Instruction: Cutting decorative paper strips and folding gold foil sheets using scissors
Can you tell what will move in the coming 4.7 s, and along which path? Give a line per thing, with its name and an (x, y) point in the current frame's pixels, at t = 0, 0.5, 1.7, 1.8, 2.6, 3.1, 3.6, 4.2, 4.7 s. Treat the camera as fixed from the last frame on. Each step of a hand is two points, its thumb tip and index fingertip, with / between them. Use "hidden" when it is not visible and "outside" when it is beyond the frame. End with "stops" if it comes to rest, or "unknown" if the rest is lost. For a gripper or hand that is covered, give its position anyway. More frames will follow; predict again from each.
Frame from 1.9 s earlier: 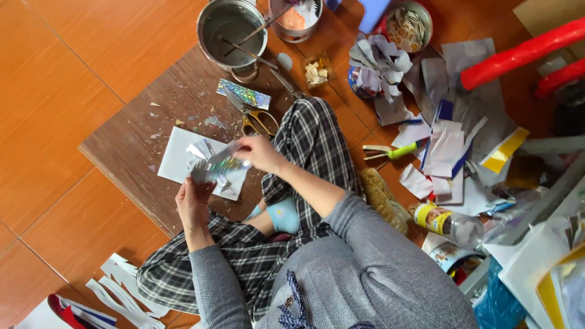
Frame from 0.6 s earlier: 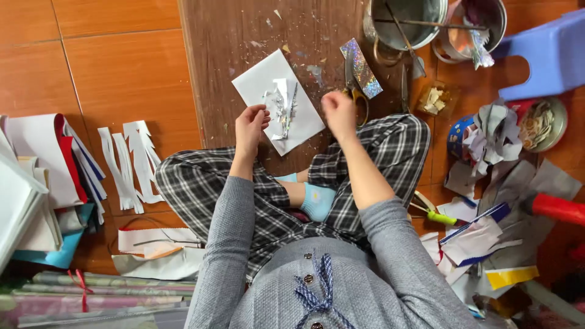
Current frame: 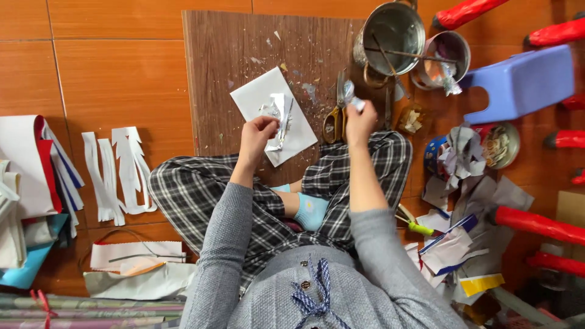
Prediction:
holographic foil strip: (353, 97) (303, 132) (230, 104) (233, 104) (242, 105) (244, 103) (255, 122) (251, 113) (247, 108)
gold-handled scissors: (336, 113) (336, 113) (293, 153) (287, 149) (288, 150) (287, 149) (292, 147) stops
left hand: (276, 123)/(278, 119) (284, 131)/(286, 122) (253, 118)/(244, 114) (256, 119)/(246, 114) (263, 121)/(256, 116) (262, 117)/(258, 118) (277, 121)/(274, 126) (273, 120)/(268, 123) (276, 124)/(265, 119)
right hand: (350, 107)/(354, 105) (309, 138)/(312, 136) (275, 164)/(276, 158) (271, 161)/(272, 156) (279, 162)/(277, 156) (279, 164)/(276, 157) (272, 154)/(270, 152) (275, 158)/(273, 155) (274, 160)/(273, 154)

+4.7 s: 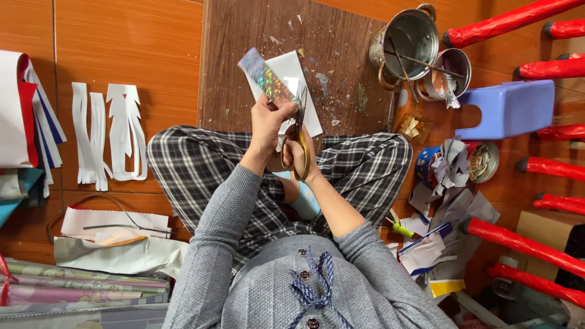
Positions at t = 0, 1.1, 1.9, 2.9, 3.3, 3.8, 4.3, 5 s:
holographic foil strip: (267, 80) (284, 72) (292, 77) (294, 94) (289, 99) (287, 102) (286, 110) (289, 121)
left hand: (295, 102)/(283, 95) (294, 101)/(282, 89) (293, 111)/(290, 95) (293, 103)/(290, 108) (292, 92)/(283, 100) (287, 91)/(280, 99) (292, 100)/(289, 103) (296, 109)/(291, 113)
right hand: (286, 139)/(286, 132) (286, 141)/(286, 133) (291, 140)/(289, 137) (292, 144)/(288, 138) (286, 139)/(283, 139) (286, 145)/(284, 147) (287, 144)/(284, 143) (294, 141)/(289, 137)

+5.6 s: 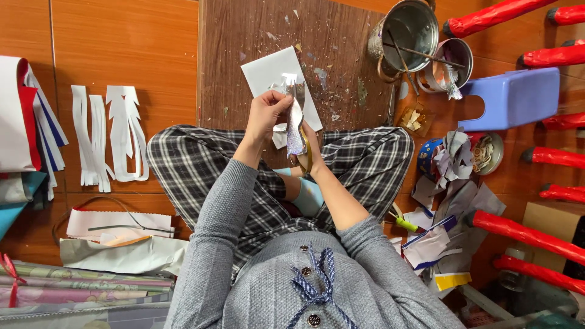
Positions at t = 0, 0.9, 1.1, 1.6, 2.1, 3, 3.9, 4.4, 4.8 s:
holographic foil strip: (295, 117) (268, 112) (266, 110) (272, 104) (281, 114) (280, 105) (280, 96) stops
gold-handled scissors: (303, 135) (306, 115) (305, 110) (309, 104) (305, 110) (295, 126) (295, 121) stops
left hand: (293, 96)/(289, 100) (285, 96)/(284, 94) (282, 90)/(281, 87) (277, 79)/(276, 74) (284, 103)/(281, 102) (289, 101)/(284, 102) (289, 101)/(286, 102) (290, 97)/(286, 99) (288, 95)/(286, 95)
right hand: (283, 135)/(285, 126) (307, 129)/(306, 122) (306, 119)/(305, 115) (298, 108)/(301, 106) (286, 118)/(295, 109) (284, 128)/(284, 131) (290, 124)/(286, 128) (287, 122)/(283, 120) (287, 123)/(283, 123)

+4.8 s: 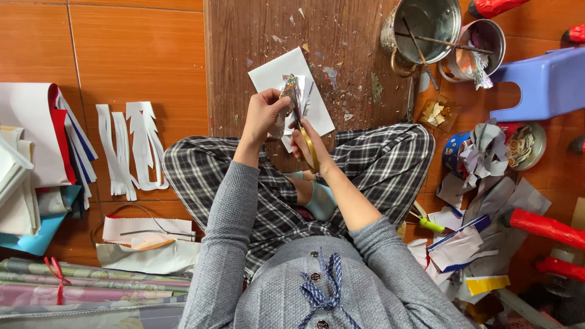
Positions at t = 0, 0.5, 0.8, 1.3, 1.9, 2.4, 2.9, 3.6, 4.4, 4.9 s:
holographic foil strip: (285, 103) (284, 103) (288, 98) (292, 95) (285, 92) (289, 96) (290, 98) (289, 99) (294, 101) (295, 95)
right hand: (293, 129)/(289, 129) (296, 129)/(293, 130) (297, 126)/(294, 124) (295, 125)/(291, 121) (296, 125)/(292, 125) (292, 129)/(291, 123) (296, 133)/(297, 130) (294, 136)/(292, 128) (303, 138)/(300, 132) (298, 134)/(298, 126)

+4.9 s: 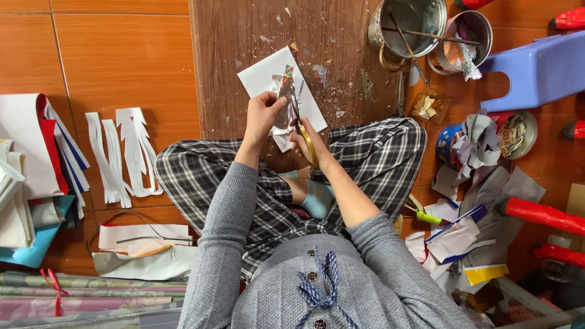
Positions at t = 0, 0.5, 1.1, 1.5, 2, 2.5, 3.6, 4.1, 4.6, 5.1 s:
holographic foil strip: (284, 95) (278, 91) (286, 96) (286, 96) (285, 97) (294, 95) (288, 80) (283, 74) (274, 71) (282, 74)
left hand: (287, 101)/(285, 102) (280, 95)/(279, 97) (289, 104)/(288, 105) (291, 104)/(289, 105) (288, 105)/(284, 106) (287, 114)/(281, 113) (284, 101)/(282, 101) (283, 96)/(281, 98) (279, 92)/(277, 96) (285, 97)/(283, 100)

